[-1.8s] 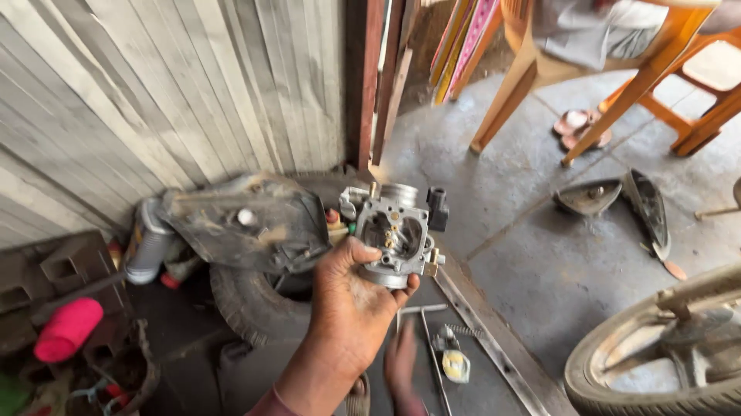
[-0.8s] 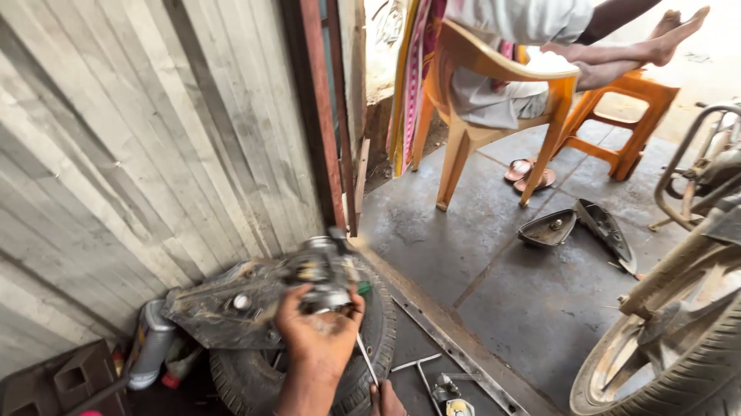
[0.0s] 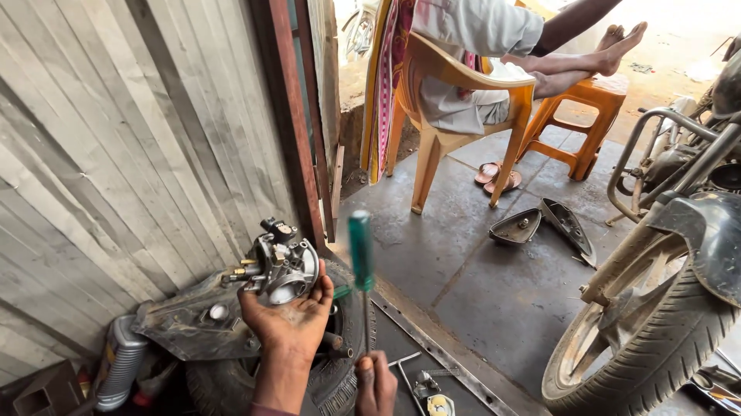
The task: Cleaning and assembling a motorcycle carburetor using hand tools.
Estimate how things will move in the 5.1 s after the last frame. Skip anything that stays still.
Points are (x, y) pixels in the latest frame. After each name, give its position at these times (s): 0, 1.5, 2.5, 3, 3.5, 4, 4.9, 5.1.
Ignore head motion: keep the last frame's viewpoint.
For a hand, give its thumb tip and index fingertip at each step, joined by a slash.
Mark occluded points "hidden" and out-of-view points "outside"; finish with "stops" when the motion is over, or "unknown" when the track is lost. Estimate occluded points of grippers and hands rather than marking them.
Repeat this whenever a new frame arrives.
silver metal carburetor body: (281, 266) (328, 266) (335, 264) (333, 255) (326, 255) (324, 255) (339, 255) (341, 255)
long green-handled screwdriver: (366, 312) (361, 281) (417, 271) (424, 267) (402, 286) (385, 292) (382, 283) (418, 259)
left hand: (247, 275)/(293, 255) (302, 268)/(337, 257) (303, 273)/(348, 264) (304, 265)/(342, 256) (307, 271)/(321, 254) (308, 273)/(319, 249) (317, 267)/(344, 255) (315, 265)/(344, 252)
right hand: (367, 359)/(360, 366) (378, 350)/(368, 356) (399, 344)/(394, 342) (398, 344)/(393, 341) (388, 352)/(385, 354) (382, 351)/(380, 351) (372, 343)/(368, 351) (403, 329)/(383, 334)

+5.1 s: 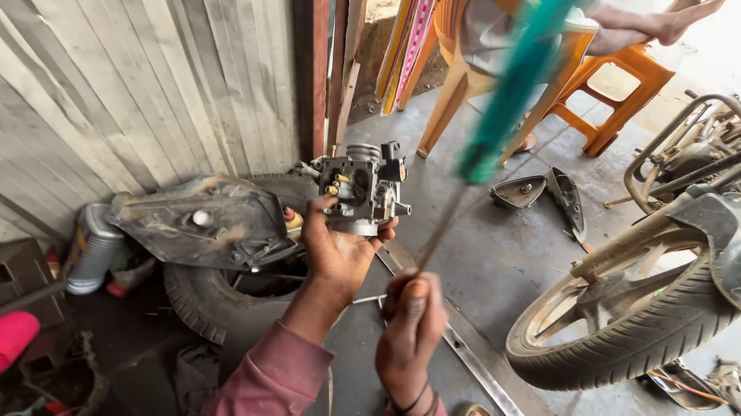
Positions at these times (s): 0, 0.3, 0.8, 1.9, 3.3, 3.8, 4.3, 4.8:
silver metal carburetor body: (360, 190) (345, 183) (364, 196) (354, 193) (362, 189) (343, 192) (295, 186) (272, 189)
long green-handled screwdriver: (453, 210) (382, 238) (472, 191) (381, 263) (384, 308) (381, 301) (343, 296) (419, 286)
left hand: (329, 194)/(363, 187) (323, 195)/(354, 185) (332, 203)/(370, 191) (332, 207)/(363, 188) (345, 201)/(367, 221) (317, 199)/(346, 212) (268, 179)/(299, 195) (242, 191)/(275, 202)
right hand: (421, 283)/(395, 285) (375, 294)/(369, 299) (422, 280)/(402, 266) (366, 319)/(360, 321) (374, 294)/(375, 300) (372, 302)/(376, 282) (347, 313)/(350, 296) (416, 305)/(417, 300)

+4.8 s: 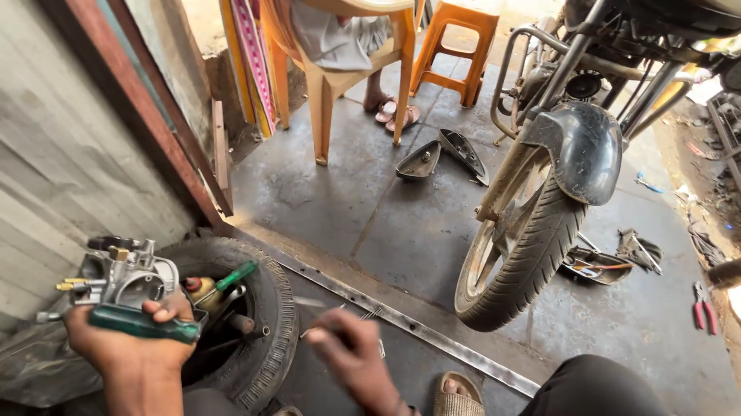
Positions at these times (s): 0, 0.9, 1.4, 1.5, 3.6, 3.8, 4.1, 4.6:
silver metal carburetor body: (123, 275) (170, 263) (207, 251) (207, 248) (356, 234) (361, 229) (355, 224) (333, 228)
long green-handled screwdriver: (318, 305) (393, 337) (379, 333) (377, 331) hidden hidden hidden (378, 305)
left hand: (84, 292)/(131, 286) (143, 286)/(180, 277) (177, 270)/(210, 264) (171, 270)/(210, 262) (343, 246)/(327, 223) (352, 246)/(336, 218) (344, 239)/(337, 214) (319, 259)/(313, 222)
right hand: (313, 328)/(315, 322) (506, 300)/(478, 312) (476, 317)/(454, 324) (478, 313)/(455, 319) unknown

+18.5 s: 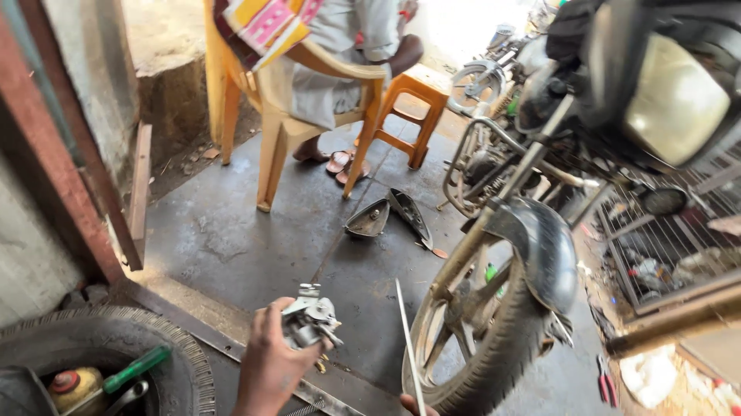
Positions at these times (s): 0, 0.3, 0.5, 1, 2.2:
silver metal carburetor body: (308, 322) (291, 328) (283, 344) (247, 341) (247, 335)
long green-handled screwdriver: hidden (415, 394) (408, 414) outside outside
left hand: (334, 336)/(289, 295) (313, 343)/(270, 315) (291, 343)/(253, 321) (236, 344)/(211, 321) (252, 346)/(204, 311)

